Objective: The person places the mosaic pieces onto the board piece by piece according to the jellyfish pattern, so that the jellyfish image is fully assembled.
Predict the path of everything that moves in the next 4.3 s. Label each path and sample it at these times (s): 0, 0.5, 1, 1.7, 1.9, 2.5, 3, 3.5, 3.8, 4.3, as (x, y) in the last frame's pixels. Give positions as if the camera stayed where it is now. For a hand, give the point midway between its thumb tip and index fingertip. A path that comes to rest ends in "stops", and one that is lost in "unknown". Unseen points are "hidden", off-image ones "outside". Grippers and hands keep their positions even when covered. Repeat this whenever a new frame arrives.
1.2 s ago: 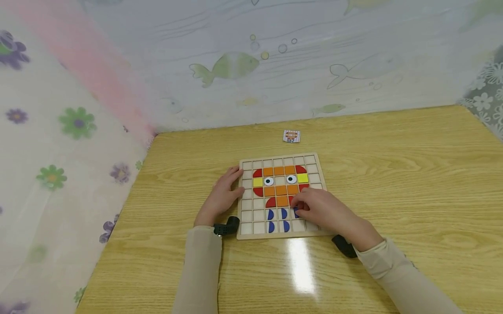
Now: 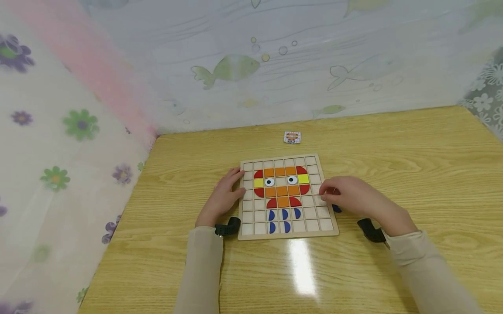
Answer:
blue semicircle mosaic piece: (336, 208) (335, 207) (340, 195) (336, 187) (329, 190) (311, 206) (299, 220) stops
right hand: (319, 198) (331, 205) (334, 198) (329, 190) (323, 193) (305, 210) (294, 224) stops

